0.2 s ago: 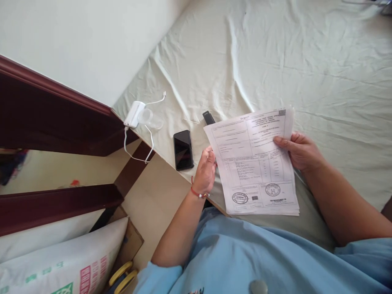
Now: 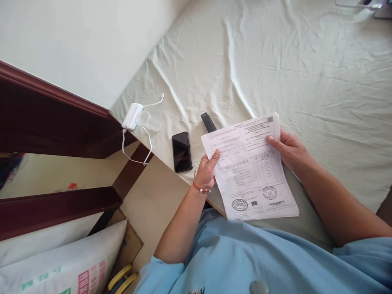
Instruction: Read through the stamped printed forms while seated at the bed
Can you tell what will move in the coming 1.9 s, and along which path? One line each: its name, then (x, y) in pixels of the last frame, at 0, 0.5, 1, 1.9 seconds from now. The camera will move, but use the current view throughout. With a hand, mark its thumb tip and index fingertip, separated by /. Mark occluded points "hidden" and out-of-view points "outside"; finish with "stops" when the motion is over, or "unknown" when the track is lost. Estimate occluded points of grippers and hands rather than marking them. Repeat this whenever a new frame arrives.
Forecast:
left hand: (220, 149)/(225, 147) (227, 151)/(230, 149) (220, 147)/(230, 151) (217, 141)/(212, 144)
right hand: (266, 138)/(258, 136) (257, 132)/(242, 118) (233, 133)/(234, 141) (226, 130)/(227, 136)

